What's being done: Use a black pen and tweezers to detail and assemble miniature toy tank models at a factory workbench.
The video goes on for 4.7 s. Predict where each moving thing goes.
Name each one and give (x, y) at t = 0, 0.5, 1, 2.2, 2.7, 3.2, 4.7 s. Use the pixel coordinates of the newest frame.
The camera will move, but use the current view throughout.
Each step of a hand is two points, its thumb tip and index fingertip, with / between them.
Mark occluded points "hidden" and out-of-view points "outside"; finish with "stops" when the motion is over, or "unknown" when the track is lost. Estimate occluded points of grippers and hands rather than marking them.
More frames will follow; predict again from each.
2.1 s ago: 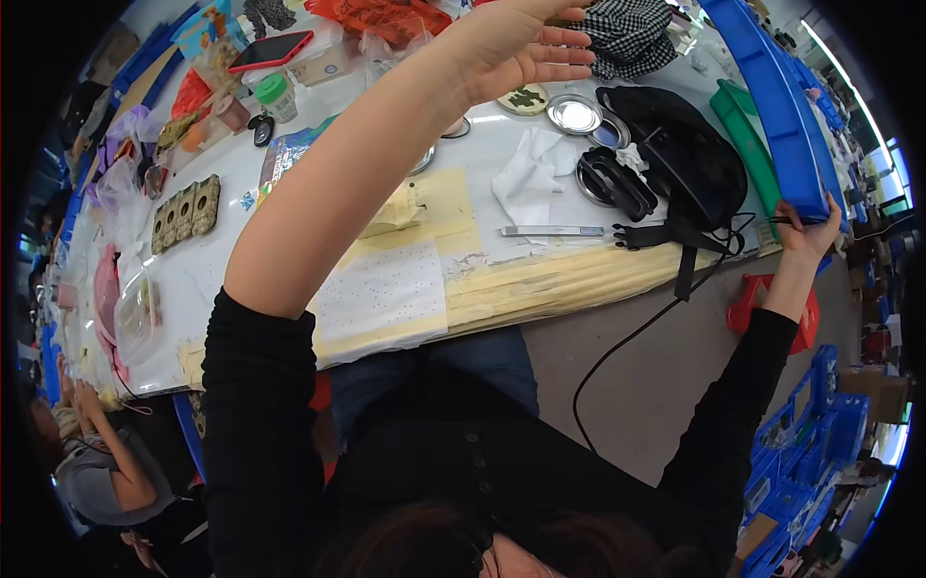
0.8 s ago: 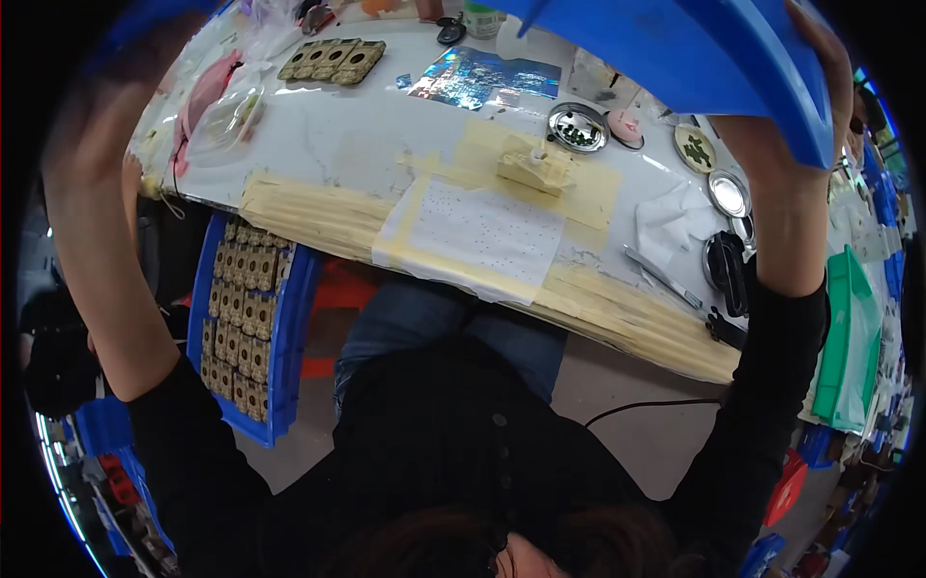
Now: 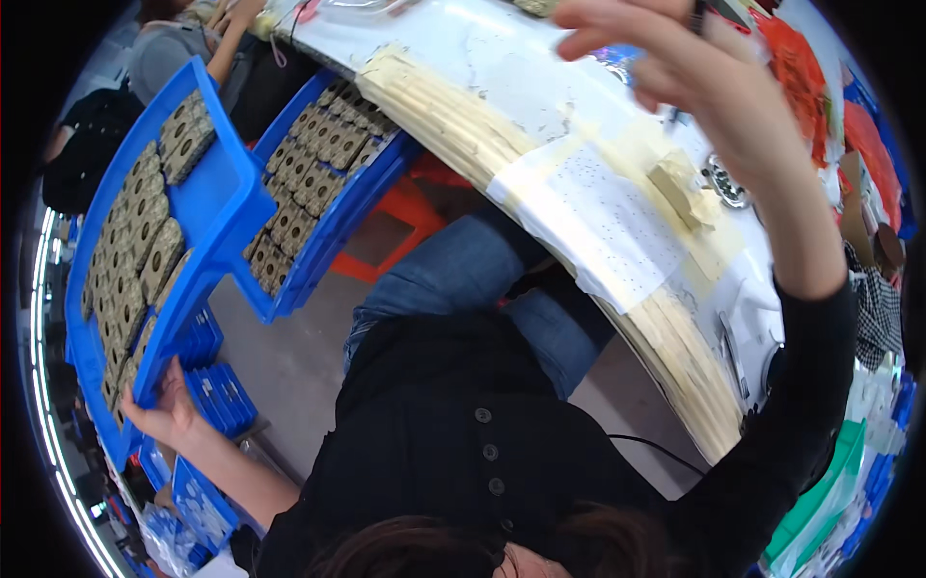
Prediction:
blue plastic tray: (162, 238) (219, 220) (221, 213) (217, 232) (225, 217) (230, 211) (255, 223)
camouflage toy tank hull: (175, 277) (247, 237) (246, 232) (230, 257) (240, 260) (252, 274) (302, 303)
group of camouflage toy tank hulls: (156, 249) (229, 214) (228, 207) (212, 238) (217, 242) (221, 248) (246, 272)
group of camouflage toy tank hulls: (184, 136) (252, 134) (249, 126) (233, 146) (246, 137) (265, 127) (278, 102)
black tweezers: (690, 51) (727, 306) hidden hidden (358, 194) (328, 175) (433, 180)
left hand: (124, 381)/(132, 359) (193, 310)/(208, 293) (191, 301)/(207, 285) (181, 318)/(190, 306) (184, 320)/(195, 306) (190, 340)/(197, 318) (230, 381)/(230, 336)
right hand: (592, 11)/(562, 16) (658, 279)/(647, 288) (394, 232)/(400, 226) (389, 195)/(388, 181) (350, 197)/(368, 180) (300, 176)/(313, 208) (406, 216)/(383, 187)

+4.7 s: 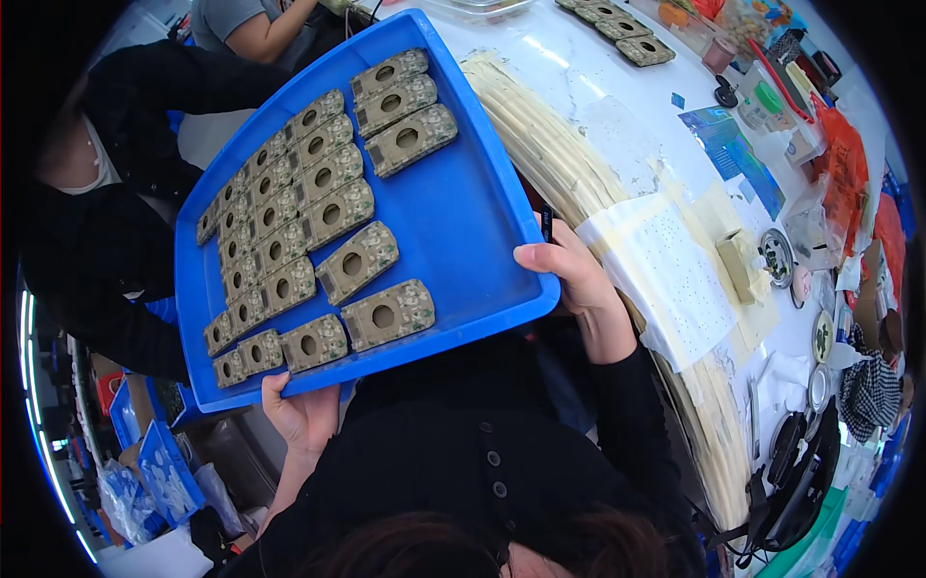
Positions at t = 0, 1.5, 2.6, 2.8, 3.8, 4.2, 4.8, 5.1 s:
blue plastic tray: (354, 224) (334, 200) (293, 198) (294, 197) (331, 174) stops
camouflage toy tank hull: (388, 315) (371, 291) (362, 227) (363, 222) (369, 211) (362, 201) (547, 87) (555, 90)
group of camouflage toy tank hulls: (333, 270) (318, 263) (321, 222) (323, 217) (341, 190) (339, 175) (561, 39) (593, 66)
group of camouflage toy tank hulls: (401, 111) (363, 108) (336, 118) (336, 115) (369, 108) stops
black tweezers: (547, 225) (488, 190) (411, 232) (411, 250) (720, 402) (702, 383) (712, 403) (732, 425)
left hand: (283, 375)/(289, 330) (291, 359)/(305, 338) (306, 273)/(309, 270) (307, 267)/(313, 266) (361, 220)/(340, 199) (353, 204)/(335, 200) (529, 72)/(520, 40) (552, 79)/(555, 56)
right hand: (523, 254)/(493, 222) (467, 210)/(446, 204) (414, 226)/(415, 209) (417, 247)/(416, 226) (669, 383)/(651, 348) (655, 361)/(633, 329) (667, 386)/(654, 348) (697, 404)/(679, 370)

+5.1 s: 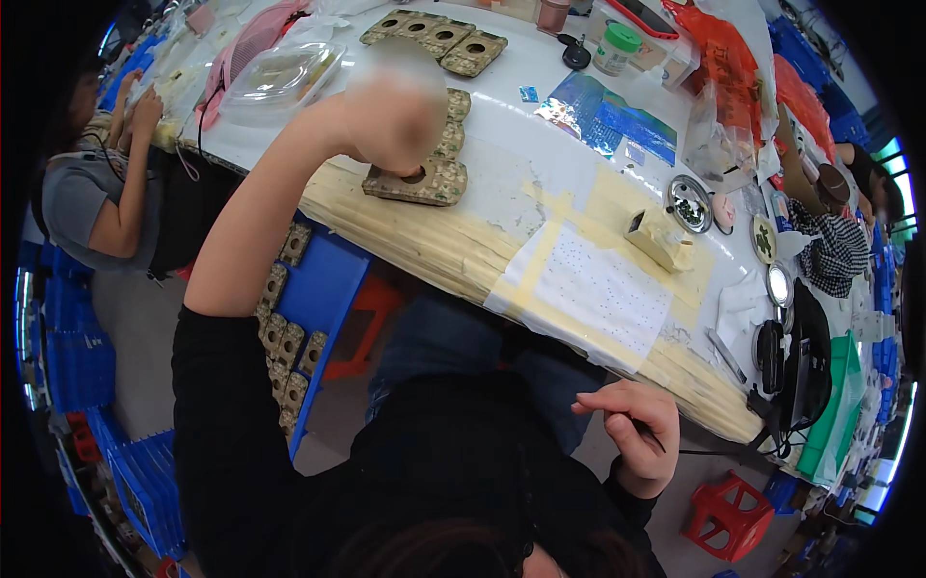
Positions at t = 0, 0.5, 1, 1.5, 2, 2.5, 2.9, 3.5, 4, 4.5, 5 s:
camouflage toy tank hull: (415, 179) (416, 177) (416, 177) (416, 177) (416, 177) (416, 177) (416, 177) (398, 149) (388, 150) (488, 301) (559, 284)
group of camouflage toy tank hulls: (294, 241) (294, 241) (294, 241) (293, 232) (232, 230) (566, 174) (532, 140) stops
black tweezers: (639, 426) (595, 405) (568, 407) (553, 395) (592, 398) (643, 441) (624, 424) (671, 423) (694, 401) (639, 379) (657, 371)
left hand: (409, 162)/(400, 138) (286, 250)/(275, 246) (297, 237)/(279, 223) (305, 247)/(291, 245) (223, 259)/(211, 257) (517, 171)/(526, 146) (498, 148)/(512, 124) (372, 164)/(399, 125) (365, 175)/(368, 155) (467, 331)/(481, 260) (510, 286)/(569, 237)
right hand: (605, 421)/(587, 399) (557, 408)/(538, 383) (528, 405)/(515, 381) (509, 397)/(493, 369) (550, 404)/(535, 374) (602, 438)/(594, 409) (583, 422)/(573, 396) (701, 419)/(608, 393) (702, 422)/(679, 387) (561, 397)/(615, 376) (579, 367)/(633, 351)

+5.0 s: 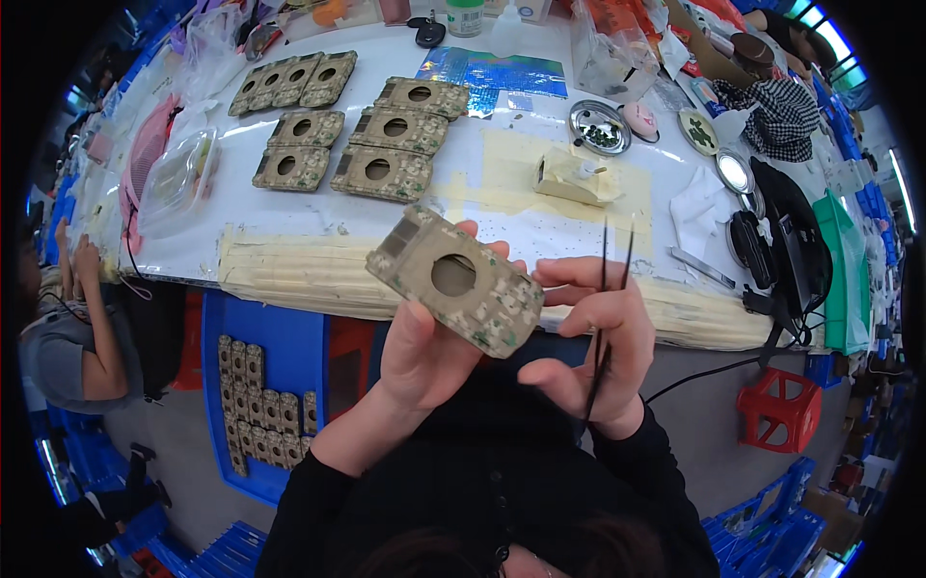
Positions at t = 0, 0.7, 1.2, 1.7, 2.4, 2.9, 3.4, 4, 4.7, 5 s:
camouflage toy tank hull: (456, 280) (480, 216) (497, 223) (514, 235) (513, 234) (511, 234) (406, 235) (393, 247) stops
black tweezers: (605, 329) (638, 212) (648, 210) (635, 256) (622, 259) (636, 254) (636, 200) (589, 262) (582, 233) (581, 232)
left hand: (398, 307)/(462, 222) (424, 198)/(501, 186) (442, 202)/(515, 197) (472, 213)/(521, 199) unknown
right hand: (512, 358)/(568, 317) (604, 181)/(614, 167) (615, 176)/(625, 167) (587, 235)/(584, 218) (570, 235)/(572, 221) (597, 223)/(595, 211) (610, 165)/(621, 162) (546, 269)/(547, 243) (538, 241)/(537, 239) (533, 240)/(535, 238)

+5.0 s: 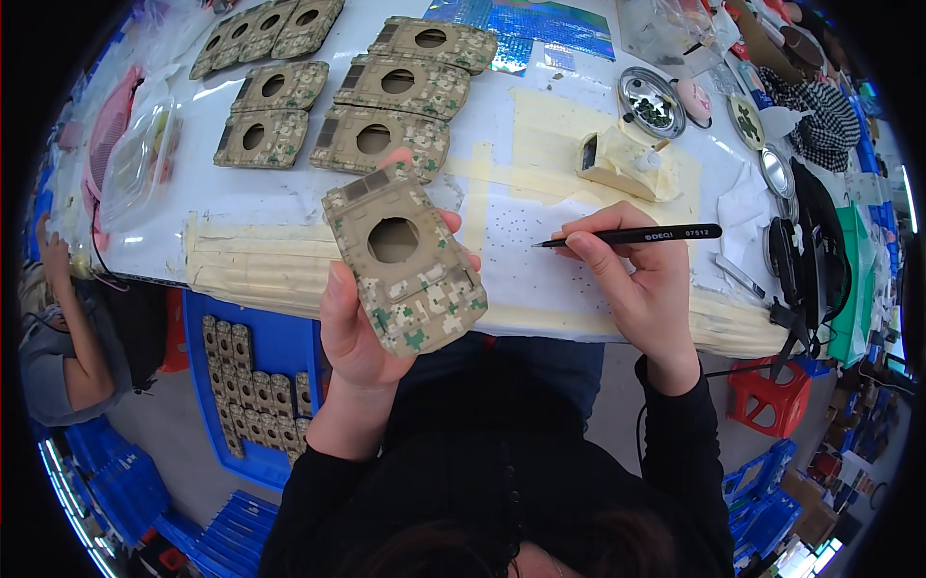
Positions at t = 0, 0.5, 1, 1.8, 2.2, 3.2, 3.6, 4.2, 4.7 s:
camouflage toy tank hull: (404, 260) (402, 260) (432, 243) (498, 261) stops
black tweezers: (631, 237) (630, 235) (691, 240) (684, 325) (679, 319) (677, 329) stops
left hand: (291, 265)/(399, 169) (287, 268)/(396, 168) (359, 248)/(405, 169) (445, 255)/(483, 197) (444, 250)/(481, 196) (442, 251)/(479, 193) (460, 258)/(469, 191) unknown
right hand: (573, 241)/(572, 236) (577, 238)/(573, 237) (670, 219)/(645, 218) (633, 314)/(616, 291) (610, 309)/(604, 288) (620, 316)/(609, 289) (605, 319)/(601, 291) stops

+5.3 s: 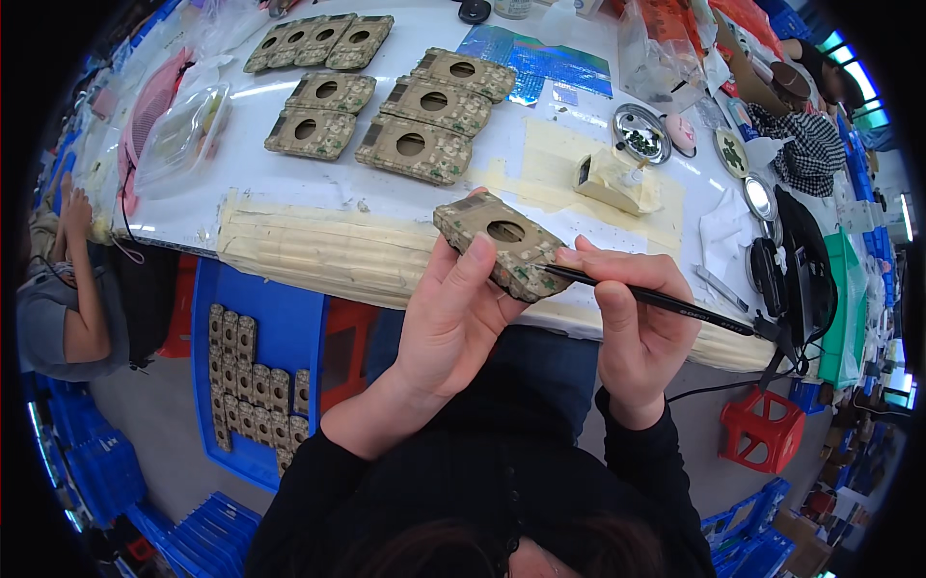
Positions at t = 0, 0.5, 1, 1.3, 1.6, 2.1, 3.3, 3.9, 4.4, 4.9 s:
left hand: (464, 229)/(504, 203) (482, 243)/(475, 188) (483, 244)/(473, 187) unknown

